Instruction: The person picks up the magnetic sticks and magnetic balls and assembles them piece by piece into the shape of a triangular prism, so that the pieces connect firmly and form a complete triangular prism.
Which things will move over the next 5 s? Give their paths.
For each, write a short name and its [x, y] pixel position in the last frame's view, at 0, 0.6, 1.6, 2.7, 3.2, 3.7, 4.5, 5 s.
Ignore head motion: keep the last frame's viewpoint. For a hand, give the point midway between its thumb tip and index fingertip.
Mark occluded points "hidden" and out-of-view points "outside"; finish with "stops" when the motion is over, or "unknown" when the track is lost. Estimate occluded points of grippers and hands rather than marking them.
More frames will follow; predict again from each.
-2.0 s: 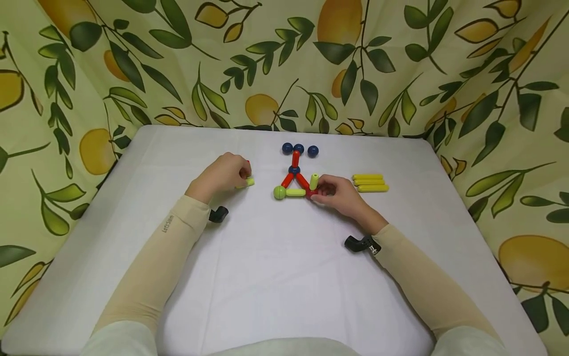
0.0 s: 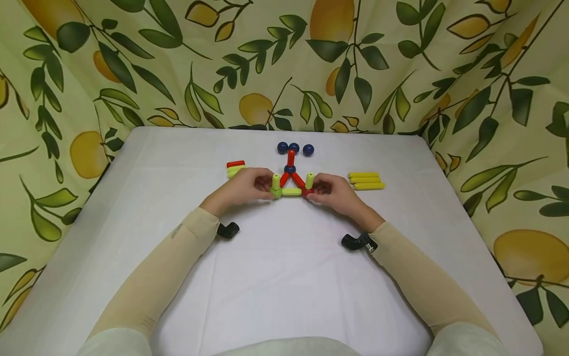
blue magnetic ball: [309, 150] [309, 150] [309, 150] [307, 150] [309, 139] [294, 140] [293, 147] [292, 147]
right hand: [311, 192] [311, 192] [324, 165] [310, 148] [310, 135] [297, 137] [295, 142] [301, 139]

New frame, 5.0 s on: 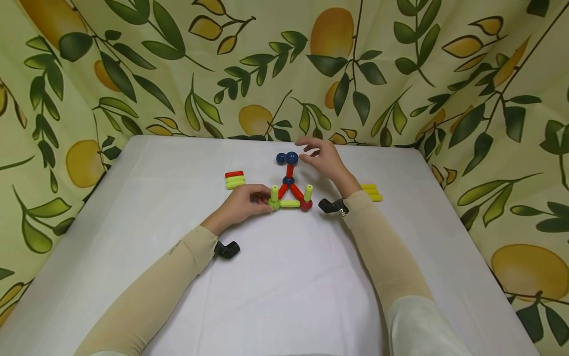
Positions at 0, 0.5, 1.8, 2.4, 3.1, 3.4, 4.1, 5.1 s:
blue magnetic ball: hidden hidden [309, 147] [312, 169] [309, 181] stops
right hand: [300, 150] [295, 158] [314, 146] [318, 169] [315, 177] [315, 176] [316, 178] [316, 183]

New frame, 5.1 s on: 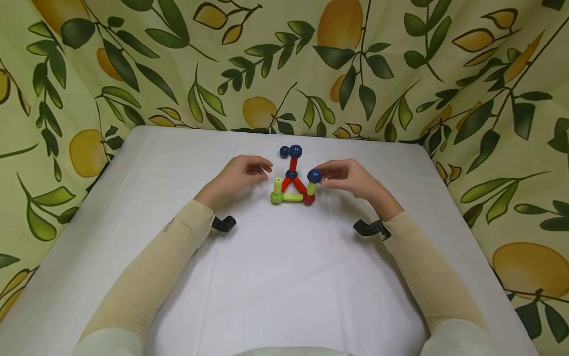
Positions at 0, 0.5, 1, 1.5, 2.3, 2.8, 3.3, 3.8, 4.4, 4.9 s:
blue magnetic ball: [284, 152] [284, 152] [287, 151] [281, 141] [278, 164] [279, 177] stops
left hand: [272, 172] [284, 143] [289, 149] [284, 139] [280, 165] [282, 178] [276, 178] [277, 194] [278, 198] [278, 200]
right hand: [320, 177] [313, 196] [313, 197] [313, 197] [315, 200] [314, 199] [316, 199] [361, 171] [368, 182] [367, 182]

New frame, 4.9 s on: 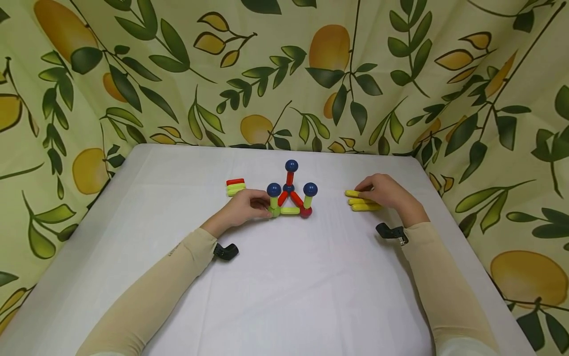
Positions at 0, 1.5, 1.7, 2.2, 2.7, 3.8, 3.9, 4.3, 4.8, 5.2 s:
long yellow magnetic stick: [359, 194] [298, 168] [292, 179] [292, 195] [291, 199] stops
left hand: [275, 211] [275, 211] [275, 210] [275, 210] [275, 210] [276, 210] [275, 210] [260, 201] [234, 190] [235, 195]
right hand: [361, 193] [299, 168] [293, 177] [294, 196] [293, 200] [296, 194] [301, 192] [320, 204] [317, 210] [316, 211]

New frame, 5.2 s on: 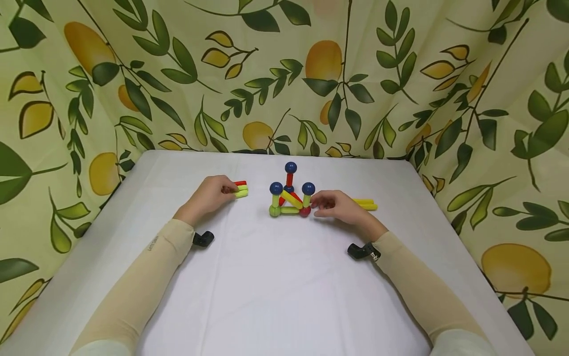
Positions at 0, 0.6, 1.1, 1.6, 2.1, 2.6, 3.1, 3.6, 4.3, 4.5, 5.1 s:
short lime green magnetic stick: [276, 201] [276, 201] [276, 201] [276, 201] [276, 201] [276, 201] [276, 201] [276, 201] [276, 192] [278, 190] [283, 184]
blue magnetic ball: [291, 168] [291, 168] [291, 168] [291, 168] [291, 168] [291, 168] [291, 168] [291, 168] [308, 174] [311, 178] [315, 185]
blue magnetic ball: [309, 189] [309, 189] [309, 189] [309, 189] [309, 189] [309, 189] [309, 189] [309, 189] [302, 198] [295, 199] [285, 196]
blue magnetic ball: [276, 189] [276, 189] [276, 189] [276, 189] [276, 189] [276, 189] [276, 189] [276, 189] [277, 179] [279, 177] [286, 171]
short lime green magnetic stick: [240, 194] [242, 194] [271, 173] [294, 178] [294, 185] [294, 188] [293, 189] [292, 190] [289, 189] [287, 187] [285, 183]
left hand: [238, 196] [243, 196] [272, 175] [295, 181] [296, 188] [297, 190] [296, 186] [273, 205] [278, 199] [280, 195] [284, 187]
right hand: [314, 210] [313, 209] [311, 210] [311, 210] [310, 210] [309, 211] [309, 211] [309, 212] [304, 220] [300, 223] [291, 227]

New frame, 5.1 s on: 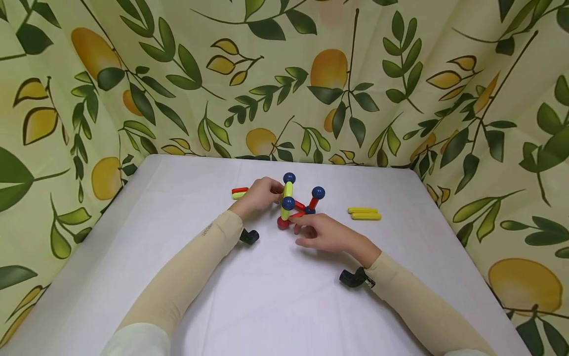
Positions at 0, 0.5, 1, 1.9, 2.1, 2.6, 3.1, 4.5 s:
long yellow magnetic stick: [366, 217] [366, 217] [366, 217] [366, 217] [366, 217] [362, 216] [361, 217] [321, 179]
left hand: [287, 194] [289, 193] [280, 196] [281, 217] stops
right hand: [294, 235] [290, 234] [306, 227] [366, 204] [367, 210] [365, 218] [364, 219] [323, 177]

